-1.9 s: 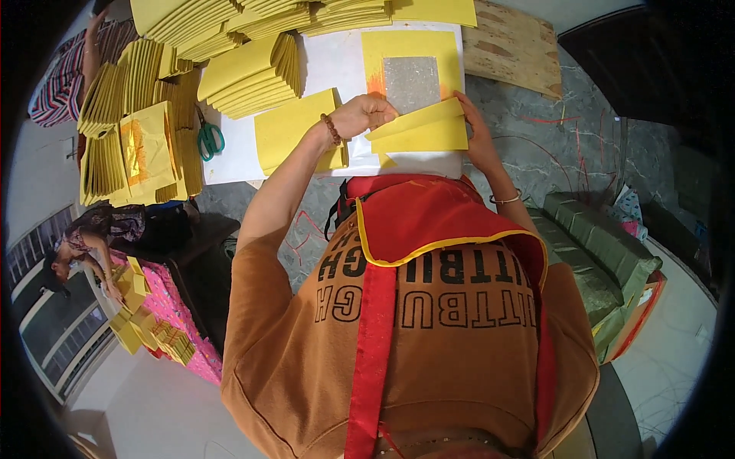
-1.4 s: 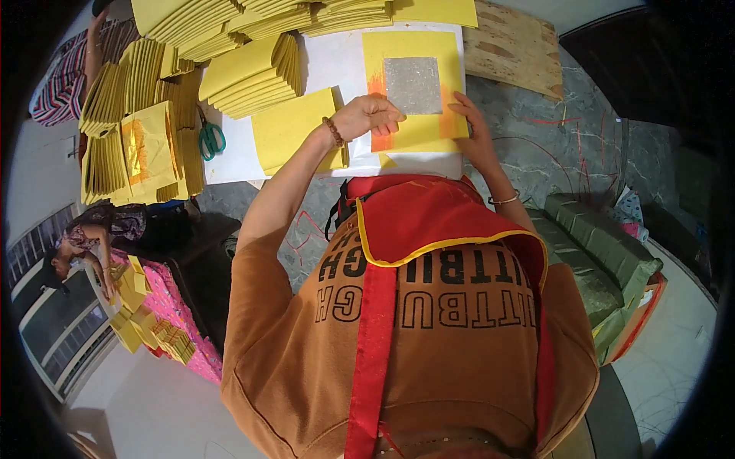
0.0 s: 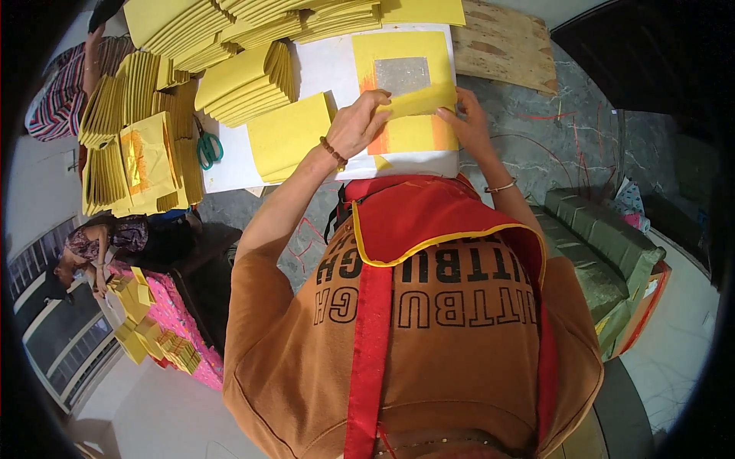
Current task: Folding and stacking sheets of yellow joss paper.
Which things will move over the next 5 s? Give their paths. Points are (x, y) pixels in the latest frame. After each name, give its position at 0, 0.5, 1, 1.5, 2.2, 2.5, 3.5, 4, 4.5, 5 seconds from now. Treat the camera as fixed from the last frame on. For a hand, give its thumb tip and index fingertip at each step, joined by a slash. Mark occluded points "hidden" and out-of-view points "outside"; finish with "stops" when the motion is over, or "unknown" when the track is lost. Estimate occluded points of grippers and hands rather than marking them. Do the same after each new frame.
yellow joss paper sheet: (418, 101) (423, 117) (417, 102) (408, 101) (411, 102) (414, 99) (312, 126) (314, 127) (318, 140) (319, 134)
left hand: (388, 119)/(385, 99) (362, 119)/(376, 103) (373, 117)/(367, 118) (372, 111)/(373, 86) (418, 146)/(417, 108) (408, 133)/(420, 106) (309, 161)/(305, 135) (305, 167)/(301, 137) (303, 175)/(302, 150) (299, 167)/(299, 148)
right hand: (441, 112)/(445, 97) (449, 118)/(450, 103) (441, 118)/(445, 101) (438, 108)/(443, 89) (433, 116)/(449, 87) (450, 116)/(453, 95) (337, 140)/(335, 125) (339, 137)/(340, 119) (335, 133)/(338, 106) (322, 162)/(310, 140)

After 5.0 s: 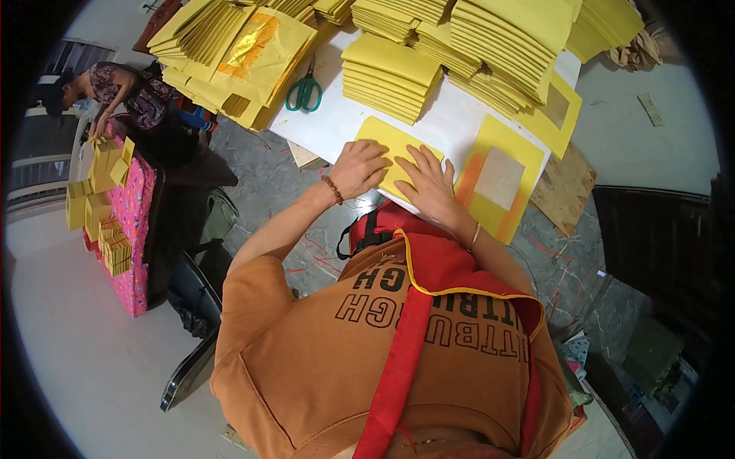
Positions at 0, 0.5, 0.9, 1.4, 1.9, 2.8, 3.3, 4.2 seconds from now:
thick stack of folded yellow paper: (390, 77) (390, 77) (392, 81) (395, 78) (394, 82) (485, 142) (478, 141) (470, 142)
left hand: (379, 172)/(390, 158) (343, 62)/(334, 61) (363, 70)/(348, 77) (371, 62)/(366, 69) (359, 41)/(360, 51) (458, 118)/(453, 96) (458, 117)/(442, 98) (449, 124)/(422, 112)
right hand: (399, 182)/(401, 158) (424, 78)/(441, 88) (410, 87)/(423, 85) (417, 82)/(420, 80) (436, 81)/(415, 83) (502, 165)/(484, 150) (500, 163)/(480, 149) (496, 161)/(484, 150)

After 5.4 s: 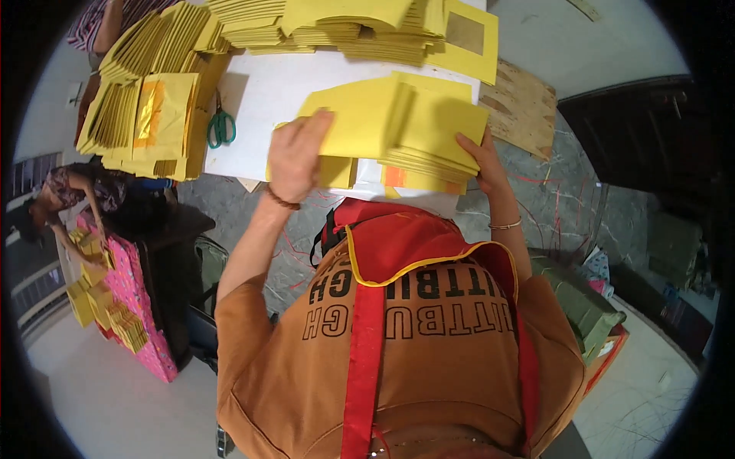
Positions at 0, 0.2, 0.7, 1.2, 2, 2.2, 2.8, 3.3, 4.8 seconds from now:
thick stack of folded yellow paper: (413, 129) (433, 138) (431, 139) (442, 134) (439, 128) (444, 126) (435, 121) (432, 108) (438, 110)
left hand: (314, 148)/(325, 114) (409, 138)/(428, 115) (413, 153)/(431, 123) (418, 131)/(373, 77) (411, 149)/(401, 106) (413, 151)/(401, 107) (402, 151)/(396, 97) (407, 111)/(369, 86) (420, 96)/(423, 89)
right hand: (459, 136)/(468, 117) (460, 138)/(469, 115) (465, 132)/(469, 120) (469, 156)/(504, 118) (451, 157)/(467, 130) (455, 154)/(468, 128) (450, 148)/(465, 118) (451, 136)/(451, 120) (506, 162)/(468, 128)

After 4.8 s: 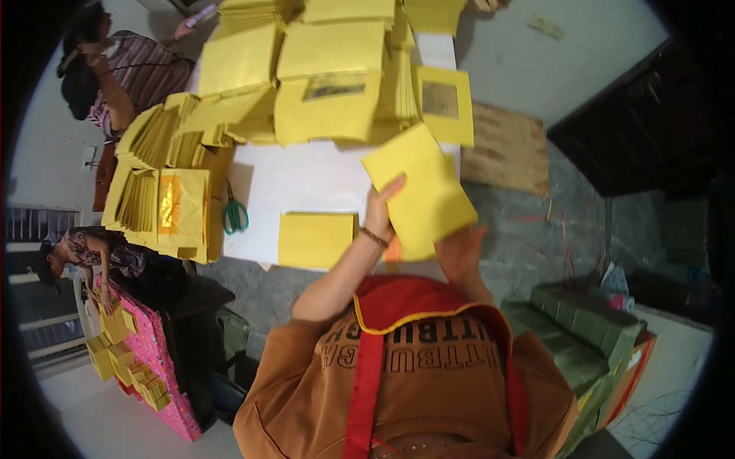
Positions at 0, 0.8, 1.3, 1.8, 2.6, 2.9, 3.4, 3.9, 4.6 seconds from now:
thick stack of folded yellow paper: (420, 187) (453, 187) (467, 159) (386, 61) (384, 53) (383, 16) outside outside outside
creased yellow sheet with foil patch: (330, 87) (330, 87) (323, 45) (309, 50) stops
left hand: (402, 179)/(405, 169) (387, 152)/(389, 141) (334, 65)/(333, 51) (326, 95)/(325, 80) (302, 75)/(288, 50) (302, 85)/(299, 69) (304, 85)/(303, 70) (301, 86)/(300, 68) (302, 72)/(292, 47)
right hand: (488, 223)/(450, 198) (471, 219)/(472, 187) (500, 192)/(482, 170) (421, 68)/(403, 68) (417, 61)/(399, 61) (425, 28)/(400, 30) outside outside outside

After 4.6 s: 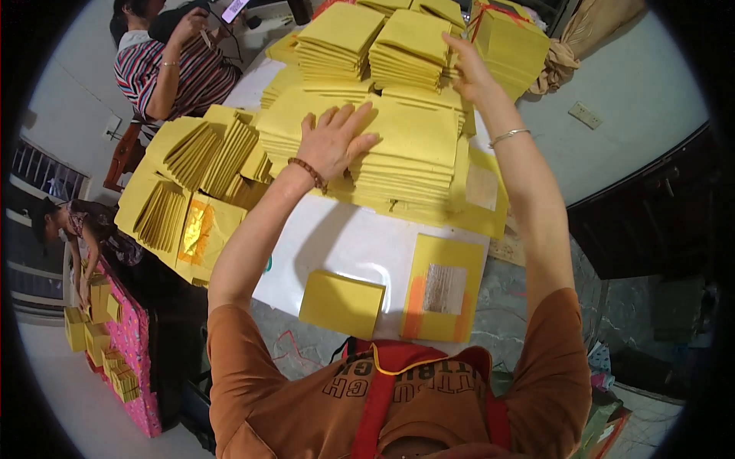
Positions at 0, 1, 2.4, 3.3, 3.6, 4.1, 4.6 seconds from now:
left hand: (372, 140)/(366, 107) (408, 207)/(415, 192) (415, 301)/(410, 278) (307, 306)/(326, 286) (310, 301)/(321, 283) (323, 316)/(321, 294) (320, 305)/(312, 287)
right hand: (445, 37)/(455, 41) (495, 284)/(498, 274) (479, 303)/(480, 288) (449, 309)/(451, 293) (382, 326)/(377, 311) (371, 326)/(370, 313) (369, 328)/(369, 306)

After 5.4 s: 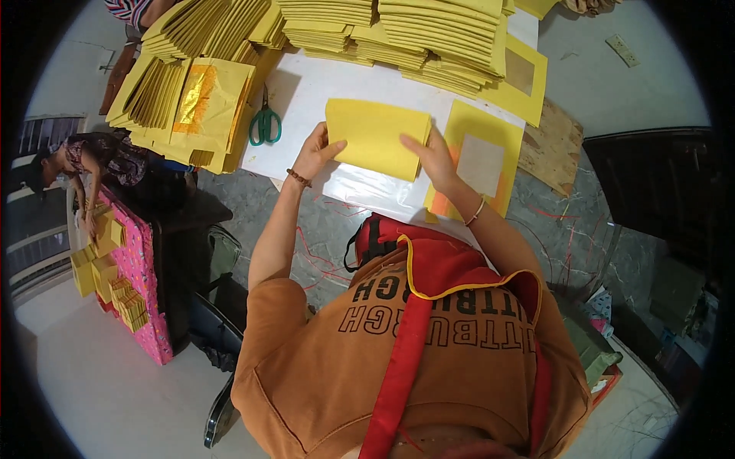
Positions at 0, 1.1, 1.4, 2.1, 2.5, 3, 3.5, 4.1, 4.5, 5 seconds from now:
thin stack of folded yellow paper: (376, 138) (383, 106) (383, 105) (375, 108) (375, 110) (369, 106) (365, 104) stops
left hand: (344, 142)/(343, 122) (366, 126)/(352, 96) (358, 130)/(352, 97) (362, 134)/(374, 111) (362, 140)/(375, 112) (349, 127)/(370, 106) (359, 135)/(380, 103) (427, 169)/(428, 145) (424, 167)/(427, 144) (417, 170)/(422, 153)
right hand: (397, 144)/(402, 129) (409, 103)/(404, 103) (399, 113)/(401, 105) (415, 101)/(414, 101) (396, 120)/(413, 103) (427, 141)/(441, 118) (509, 184)/(515, 173) (488, 194)/(501, 179) (489, 195)/(498, 179) (490, 205)/(500, 187)

